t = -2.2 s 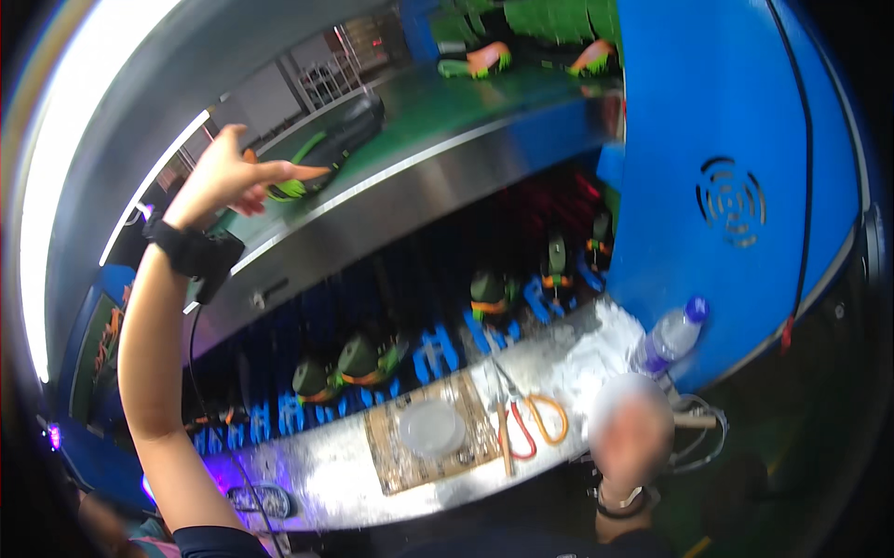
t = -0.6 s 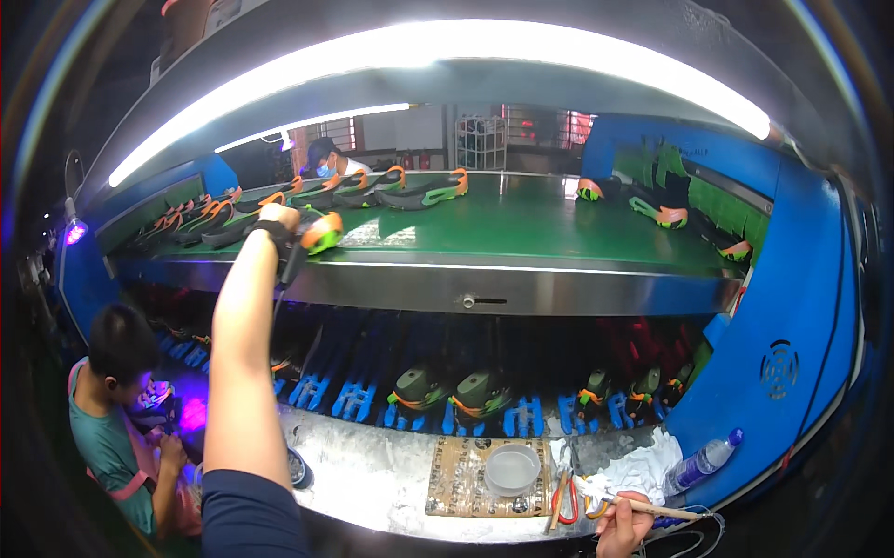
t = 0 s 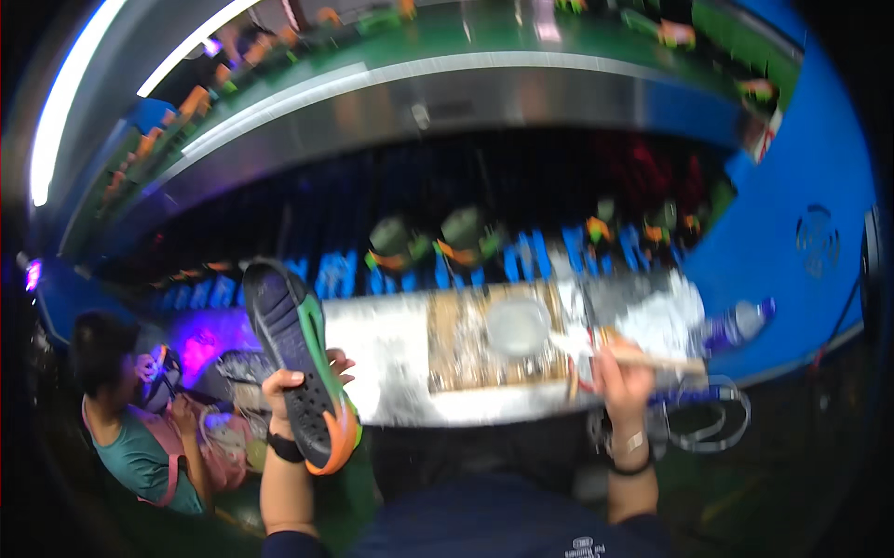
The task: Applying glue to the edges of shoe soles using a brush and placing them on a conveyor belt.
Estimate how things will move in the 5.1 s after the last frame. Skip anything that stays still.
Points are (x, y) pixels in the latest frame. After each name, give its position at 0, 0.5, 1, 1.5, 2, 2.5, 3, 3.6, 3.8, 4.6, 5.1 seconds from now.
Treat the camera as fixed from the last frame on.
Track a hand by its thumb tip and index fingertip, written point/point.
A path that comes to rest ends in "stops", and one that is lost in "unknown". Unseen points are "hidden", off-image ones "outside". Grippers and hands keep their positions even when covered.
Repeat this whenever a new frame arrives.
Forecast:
wooden-handled glue brush: (631, 357) (570, 313) (578, 332) (547, 366) (557, 361) (566, 356) (560, 323) (555, 338) (547, 374) (756, 439) (718, 403)
black sole with orange and green trim: (302, 365) (357, 358) (377, 259) (424, 263) (446, 242) (435, 280) (451, 299) (448, 299) (442, 288) (590, 229) (710, 61)
left hand: (291, 379)/(333, 346) (333, 378)/(374, 344) (388, 367)/(376, 280) (413, 389)/(397, 270) (427, 392)/(379, 266) (429, 347)/(420, 264) (440, 371)/(435, 282) (443, 370)/(436, 284) (443, 364)/(432, 273) (639, 189)/(638, 197) outside
right hand: (602, 355)/(605, 349) (543, 321)/(546, 320) (545, 336)/(546, 326) (504, 367)/(504, 363) (510, 384)/(510, 379) (520, 357)/(518, 350) (513, 324)/(511, 324) (506, 329)/(504, 323) (499, 375)/(497, 374) (740, 425)/(742, 412) (701, 397)/(698, 388)

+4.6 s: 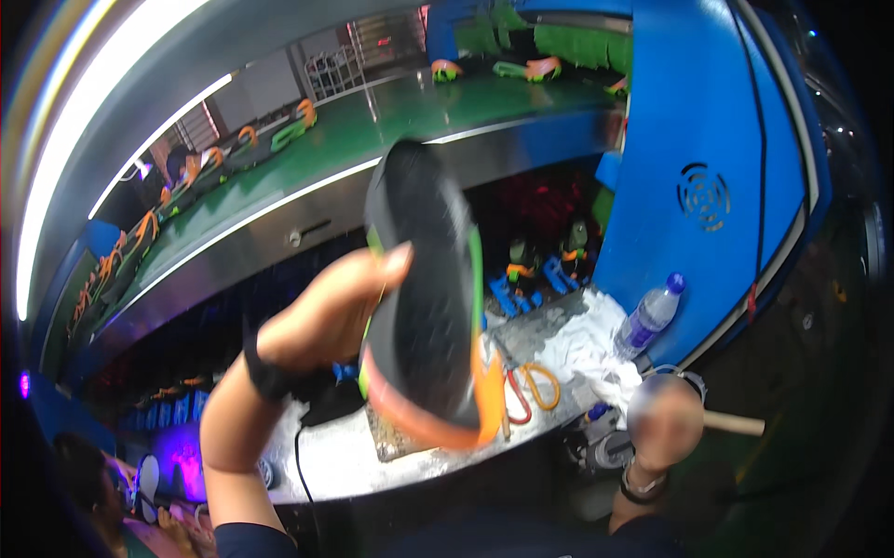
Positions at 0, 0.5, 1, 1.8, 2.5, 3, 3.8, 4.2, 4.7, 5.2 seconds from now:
wooden-handled glue brush: (691, 416) (645, 396) (631, 369) (613, 401) (529, 381) (479, 358) (435, 403) (418, 404) (437, 405) (428, 387)
black sole with orange and green trim: (426, 296) (552, 83) stops
black sole with orange and green trim: hidden hidden (229, 170) (286, 161) (227, 268) (329, 474) (392, 489) (392, 488) (405, 478) (405, 473)
left hand: (406, 262)/(445, 258) (311, 110)/(292, 114) (238, 157)/(234, 150) (318, 152)/(302, 141) (178, 210)/(207, 187) (283, 449)/(323, 442) (335, 450)/(370, 456) (335, 446)/(368, 456) (332, 449)/(358, 421) (332, 444)/(348, 408)
right hand: (663, 411)/(665, 397) (622, 398)/(618, 390) (600, 370)/(603, 357) (578, 405)/(580, 396) (494, 393)/(495, 392) (459, 374)/(463, 370) (413, 418)/(408, 411) (395, 412)/(387, 406) (406, 431)/(405, 427) (402, 403)/(401, 396)

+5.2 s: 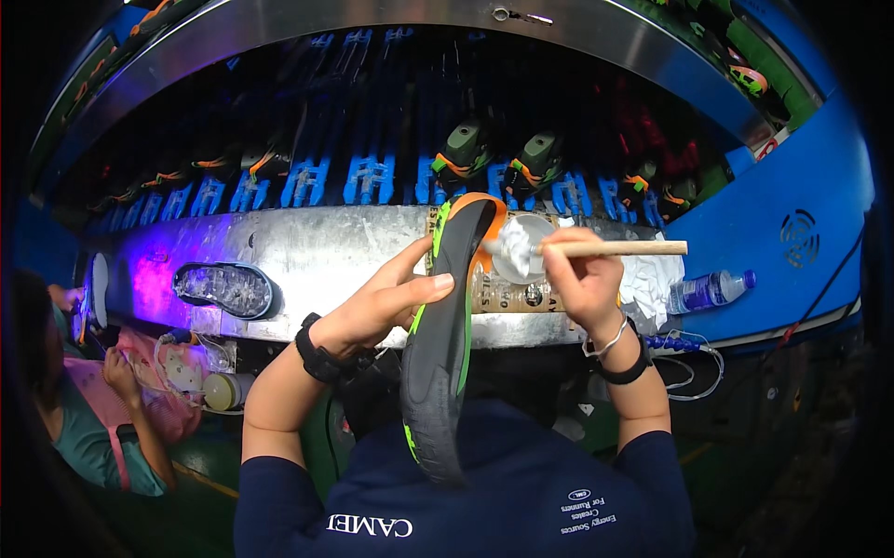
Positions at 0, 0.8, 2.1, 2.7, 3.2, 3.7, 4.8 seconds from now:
wooden-handled glue brush: (590, 248) (592, 338) (670, 304) (696, 321) (698, 351) (700, 316) (669, 308)
black sole with orange and green trim: (444, 335) (451, 299) (450, 259) outside outside outside outside
left hand: (445, 278)/(449, 237) (459, 247)/(442, 195) (495, 183)/(492, 150) (636, 23)/(593, 3) (667, 7)/outside outside outside
right hand: (545, 254)/(547, 245) (534, 350)/(535, 345) (643, 309)/(644, 294) (683, 318)/(676, 310) (684, 342)/(682, 337) (689, 307)/(684, 300) (654, 303)/(652, 299)

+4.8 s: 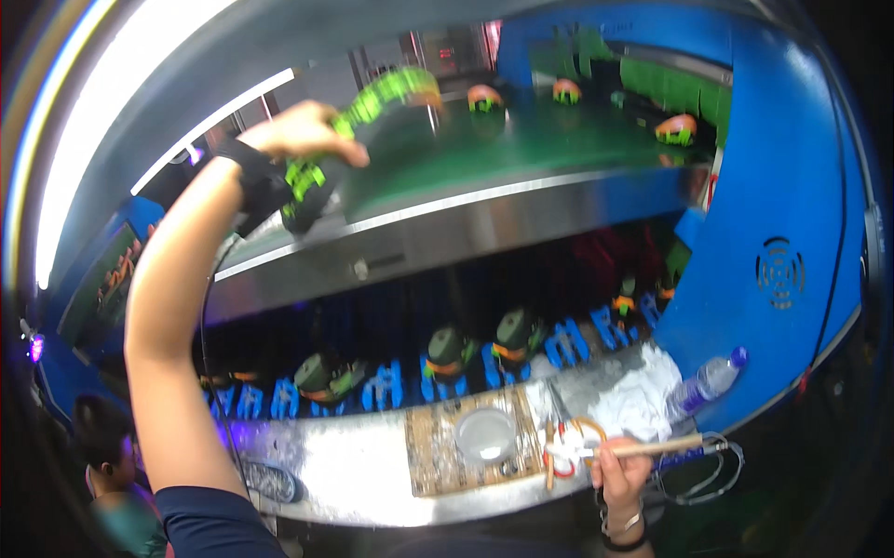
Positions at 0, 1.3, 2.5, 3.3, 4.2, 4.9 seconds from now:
wooden-handled glue brush: (626, 449) (537, 415) (505, 444) (491, 471) (502, 448) (500, 436)
black sole with orange and green trim: (349, 139) (399, 503) (429, 508) (429, 502) (416, 497) (422, 482)
left hand: (356, 157)/(341, 135) (373, 460)/(407, 468) (388, 469)/(421, 468) (386, 469)/(411, 442) (379, 466)/(399, 431) (381, 462)/(399, 416)
right hand: (605, 452)/(605, 447) (507, 434)/(507, 428) (474, 456)/(473, 450) (455, 481)/(453, 475) (466, 452)/(463, 450) (465, 440)/(464, 437)

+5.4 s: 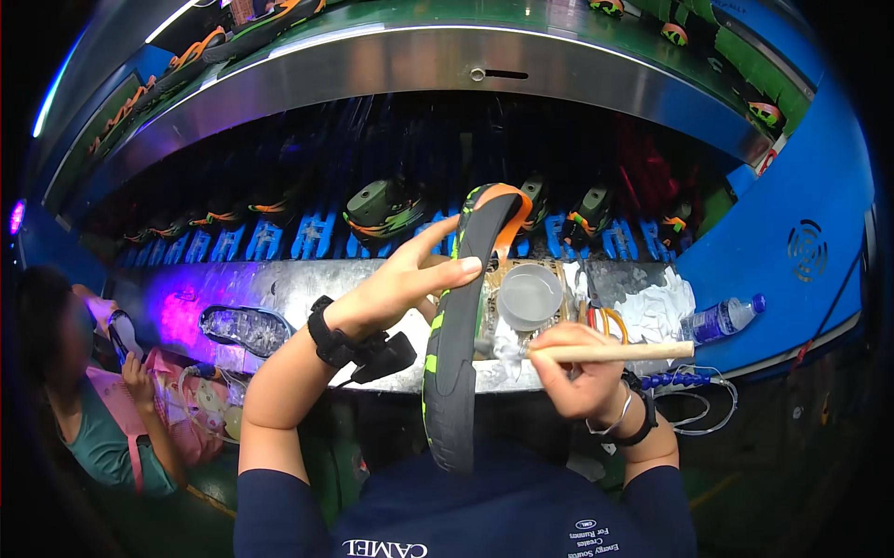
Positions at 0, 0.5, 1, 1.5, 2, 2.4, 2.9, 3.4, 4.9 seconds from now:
wooden-handled glue brush: (594, 353) (680, 343) (674, 344) (684, 345) (686, 324) (678, 327) (693, 365) (681, 344) (594, 286)
black sole with orange and green trim: (464, 324) (404, 9) outside outside outside stops
black sole with orange and green trim: (272, 28) (272, 28) (272, 28) (272, 28) (265, 39) (283, 24) (299, 13) outside (379, 361)
left hand: (469, 265)/(460, 225) outside (497, 21)/(457, 25) outside outside outside/(366, 1) (354, 2)/(350, 2) outside (364, 327)/(428, 350)
right hand: (537, 362)/(539, 350) (659, 343)/(659, 330) (655, 344)/(652, 335) (667, 340)/(665, 330) (667, 316)/(666, 307) (659, 322)/(658, 311) (672, 354)/(670, 345) (663, 337)/(658, 332) (570, 291)/(571, 290)

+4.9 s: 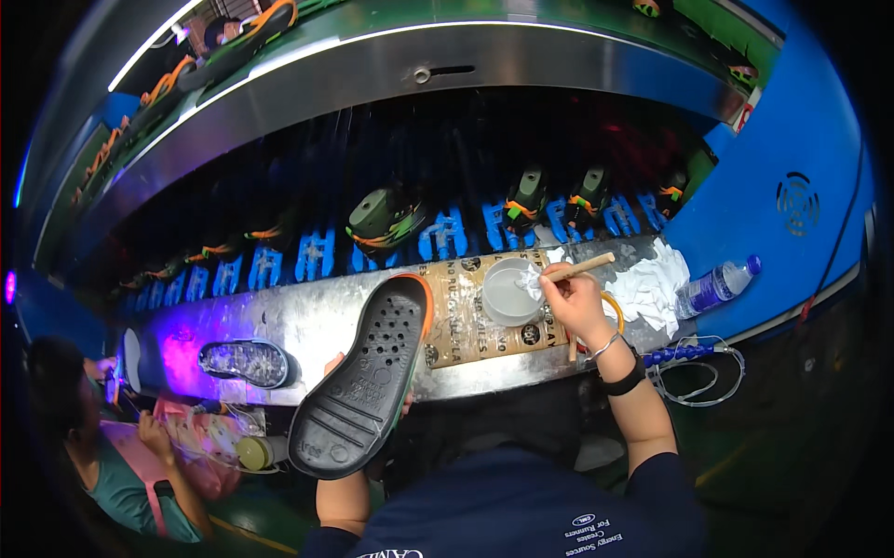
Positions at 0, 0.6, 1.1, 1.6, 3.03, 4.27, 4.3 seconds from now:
wooden-handled glue brush: (568, 272) (570, 274) (535, 305) (522, 305) (533, 316) stops
black sole with orange and green trim: (363, 377) (374, 366) (416, 398) (422, 408) (437, 391) (420, 392) (419, 392)
left hand: (338, 348)/(402, 363) (346, 332)/(396, 324) (395, 346)/(430, 348) (405, 352)/(441, 361) (418, 348)/(423, 301) (409, 355)/(417, 291) (409, 356)/(418, 291)
right hand: (544, 281)/(546, 280) (542, 294)/(545, 292) (501, 316)/(498, 311) (491, 311)/(487, 305) (496, 331)/(494, 324) stops

